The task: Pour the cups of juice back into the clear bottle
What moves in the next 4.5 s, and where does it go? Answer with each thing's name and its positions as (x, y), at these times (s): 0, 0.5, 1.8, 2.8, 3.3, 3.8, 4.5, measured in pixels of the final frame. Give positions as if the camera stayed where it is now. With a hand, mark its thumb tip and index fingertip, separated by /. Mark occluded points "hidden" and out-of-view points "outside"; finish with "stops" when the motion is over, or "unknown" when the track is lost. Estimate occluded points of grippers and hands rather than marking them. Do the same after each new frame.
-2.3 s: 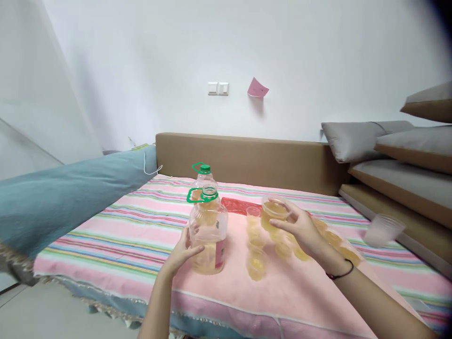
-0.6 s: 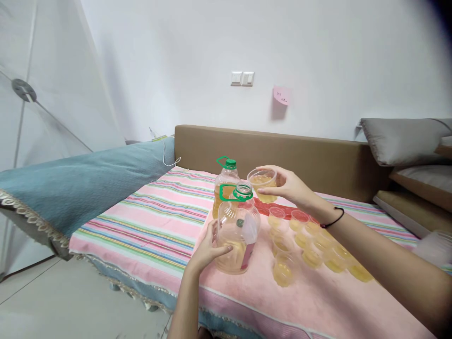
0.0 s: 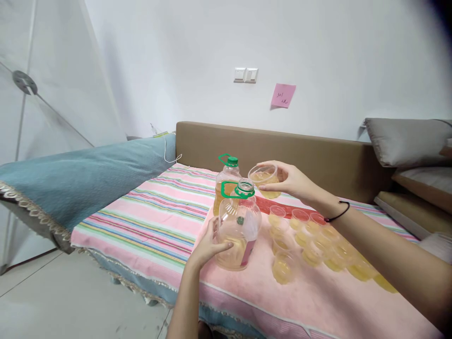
clear plastic cup: (266, 180) (264, 179) (264, 176) (264, 174) (263, 173) (262, 172) (256, 170)
right hand: (259, 188)/(256, 168) (258, 189)/(255, 168) (256, 187)/(252, 167) (256, 187)/(251, 167) (257, 187)/(251, 167) (256, 186)/(250, 168) (256, 185)/(246, 169)

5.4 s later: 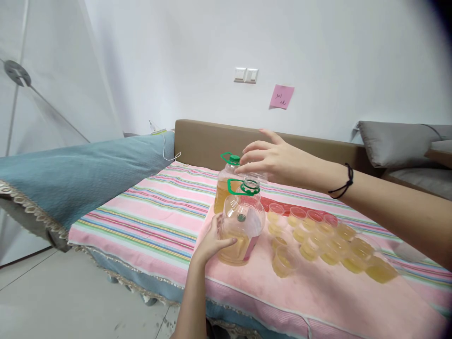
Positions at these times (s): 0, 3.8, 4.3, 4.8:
clear plastic cup: (256, 168) (422, 239) stops
clear plastic cup: (381, 270) (381, 270) (377, 260) (406, 265)
right hand: (261, 169)/(236, 178) (406, 266)/(406, 259) (377, 257)/(381, 248) (407, 260)/(414, 252)

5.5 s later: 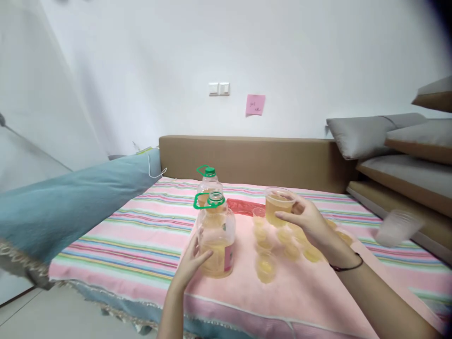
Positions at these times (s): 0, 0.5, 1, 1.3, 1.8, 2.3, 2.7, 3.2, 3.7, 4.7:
clear plastic cup: (278, 207) (236, 196) (231, 193) (230, 192) (229, 191) (230, 189) (230, 188) (230, 185) (229, 185) (227, 182)
right hand: (274, 212)/(273, 194) (230, 203)/(232, 185) (225, 202)/(225, 185) (225, 202)/(224, 183) (225, 201)/(221, 186) (228, 199)/(222, 184) (230, 199)/(222, 183) (231, 197)/(222, 181) (228, 197)/(222, 181) (231, 192)/(218, 180)

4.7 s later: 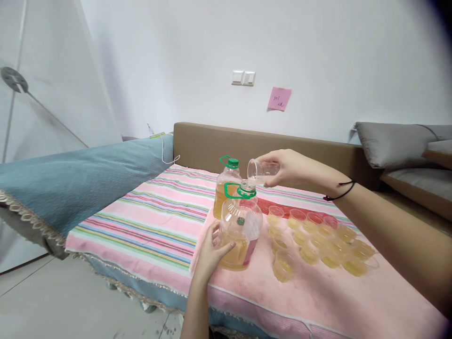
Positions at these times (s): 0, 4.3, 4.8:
clear plastic cup: (262, 172) (430, 227) (437, 233)
right hand: (266, 183)/(251, 168) (442, 221)/outside (442, 250)/(440, 252)

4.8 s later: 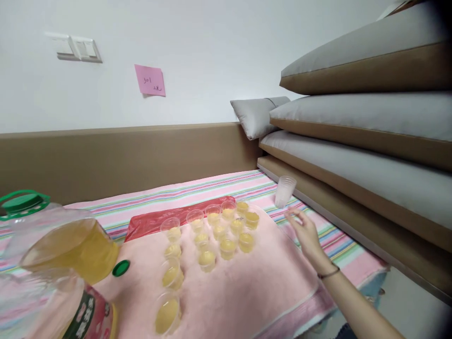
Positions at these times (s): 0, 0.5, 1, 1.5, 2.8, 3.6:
right hand: (286, 213)/(287, 212) (246, 249)/(251, 233) (243, 248)/(250, 231) (244, 246)/(249, 229) (246, 243)/(244, 226) (247, 242)/(235, 229)

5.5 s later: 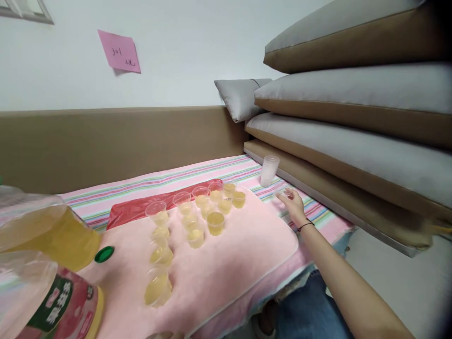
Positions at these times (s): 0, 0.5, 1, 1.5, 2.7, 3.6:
clear plastic cup: (284, 198) (280, 192) (278, 209) stops
clear plastic cup: (158, 288) (158, 288) (158, 288) (159, 299) (177, 290) (188, 285)
clear plastic cup: (196, 236) (196, 236) (196, 236) (196, 236) (201, 253) (195, 258)
right hand: (277, 193)/(284, 190) (273, 190)/(280, 188) (273, 206)/(282, 197) (211, 249)/(208, 246) (198, 261)/(195, 237) (211, 255)/(189, 245)

